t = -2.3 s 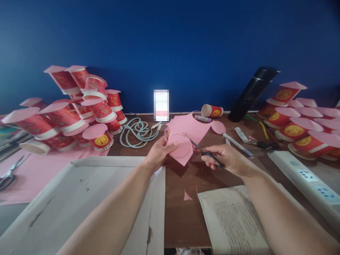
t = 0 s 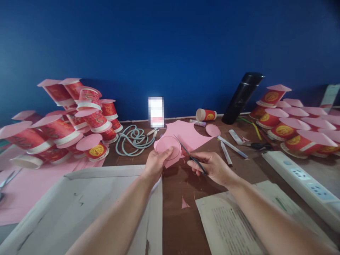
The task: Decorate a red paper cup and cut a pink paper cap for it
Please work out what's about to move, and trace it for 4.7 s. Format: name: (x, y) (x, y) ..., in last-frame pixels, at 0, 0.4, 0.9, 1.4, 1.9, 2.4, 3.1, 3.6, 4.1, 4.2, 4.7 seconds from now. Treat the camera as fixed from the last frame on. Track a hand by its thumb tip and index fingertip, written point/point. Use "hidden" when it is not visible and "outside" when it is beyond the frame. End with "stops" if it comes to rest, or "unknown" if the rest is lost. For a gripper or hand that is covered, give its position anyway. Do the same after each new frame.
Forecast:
right hand: (187, 164)/(183, 159) (188, 163)/(184, 159) (188, 163)/(184, 158) (189, 163)/(184, 158) (189, 163)/(184, 158) (189, 163)/(185, 159) (189, 163)/(183, 153) (188, 163)/(185, 161) (189, 164)/(194, 169) stops

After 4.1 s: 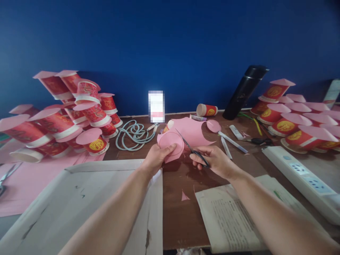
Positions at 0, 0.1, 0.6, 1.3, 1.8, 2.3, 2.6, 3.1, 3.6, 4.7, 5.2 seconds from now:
pink paper sheet with traced circle: (182, 135) (182, 135) (182, 135) (182, 136) (182, 138) (183, 138) (183, 138) (184, 137) (185, 137) (185, 142) (185, 142)
left hand: (177, 144)/(178, 144) (177, 144)/(178, 143) (177, 144)/(177, 142) (173, 139)/(174, 141) (176, 141)/(175, 141) (175, 140)/(175, 142) (175, 141)/(175, 141) (175, 141)/(175, 142) (175, 141)/(176, 142) (178, 144)/(178, 145) (178, 144)/(178, 145)
right hand: (189, 158)/(194, 163) (189, 157)/(194, 162) (190, 157)/(194, 162) (189, 160)/(193, 164) (189, 160)/(191, 164) (190, 160)/(191, 163) (191, 159)/(188, 159) (192, 159)/(190, 160) (194, 158)/(190, 160) (193, 160)/(192, 163) (194, 160)/(193, 163)

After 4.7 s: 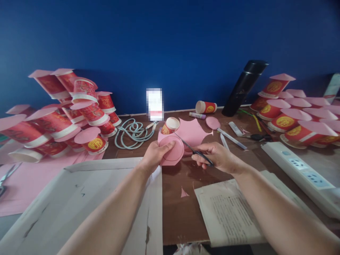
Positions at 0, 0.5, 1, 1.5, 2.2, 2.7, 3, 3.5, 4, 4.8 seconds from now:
pink paper sheet with traced circle: (184, 139) (184, 139) (184, 139) (184, 141) (184, 144) (183, 146) (182, 147) (185, 140) (186, 130) (180, 137)
black-handled scissors: (194, 151) (194, 150) (195, 151) (194, 152) (195, 152) (196, 152) (197, 153) (196, 146) (195, 141) (190, 147)
right hand: (192, 157)/(191, 160) (192, 157)/(192, 160) (193, 157)/(191, 159) (192, 158)/(191, 161) (194, 159)/(193, 162) (195, 159)/(194, 162) (196, 160)/(193, 161) (194, 153)/(194, 156) (191, 144)/(187, 141) (185, 150)/(181, 145)

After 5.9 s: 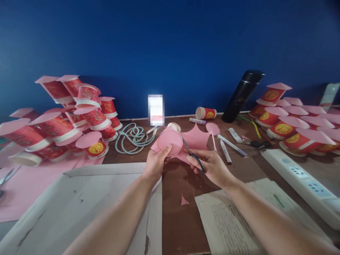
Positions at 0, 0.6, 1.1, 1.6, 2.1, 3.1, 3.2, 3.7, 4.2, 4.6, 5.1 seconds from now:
right hand: (187, 157)/(184, 159) (187, 158)/(184, 160) (187, 157)/(182, 155) (189, 156)/(183, 151) (189, 157)/(184, 155) (189, 158)/(185, 154) (189, 158)/(185, 154) (188, 160)/(190, 162) (186, 159)/(187, 160) (188, 158)/(185, 157) (188, 159)/(184, 154)

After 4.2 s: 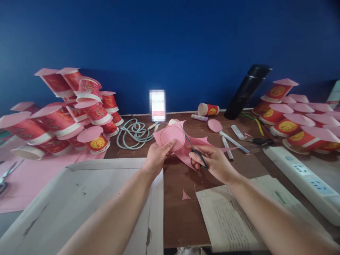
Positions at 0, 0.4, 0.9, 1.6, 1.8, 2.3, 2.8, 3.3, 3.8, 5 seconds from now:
left hand: (177, 140)/(172, 145) (178, 141)/(171, 148) (178, 141)/(171, 147) (177, 141)/(173, 145) (177, 140)/(173, 146) (176, 139)/(172, 146) (175, 139)/(165, 148) (173, 137)/(165, 145) (175, 139)/(168, 148) (177, 140)/(174, 147)
right hand: (189, 154)/(189, 156) (190, 154)/(187, 153) (191, 154)/(186, 150) (190, 154)/(186, 151) (190, 154)/(189, 156) (191, 154)/(192, 159) (191, 153)/(187, 152) (191, 153)/(186, 148) stops

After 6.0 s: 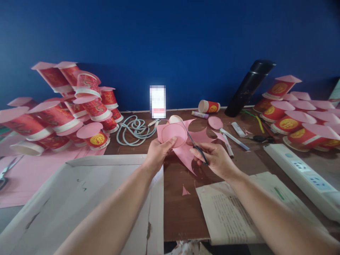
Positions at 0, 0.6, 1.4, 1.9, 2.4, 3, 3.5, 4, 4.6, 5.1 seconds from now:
left hand: (178, 136)/(171, 146) (177, 136)/(169, 147) (176, 134)/(168, 143) (174, 133)/(167, 143) (177, 136)/(175, 137) (177, 136)/(176, 138) (178, 136)/(175, 138) (177, 135)/(173, 141) (174, 133)/(171, 140) (173, 133)/(168, 142)
right hand: (191, 151)/(187, 147) (191, 151)/(187, 146) (191, 150)/(187, 147) (190, 153)/(186, 147) (190, 151)/(187, 147) (190, 151)/(191, 154) (190, 150)/(187, 148) stops

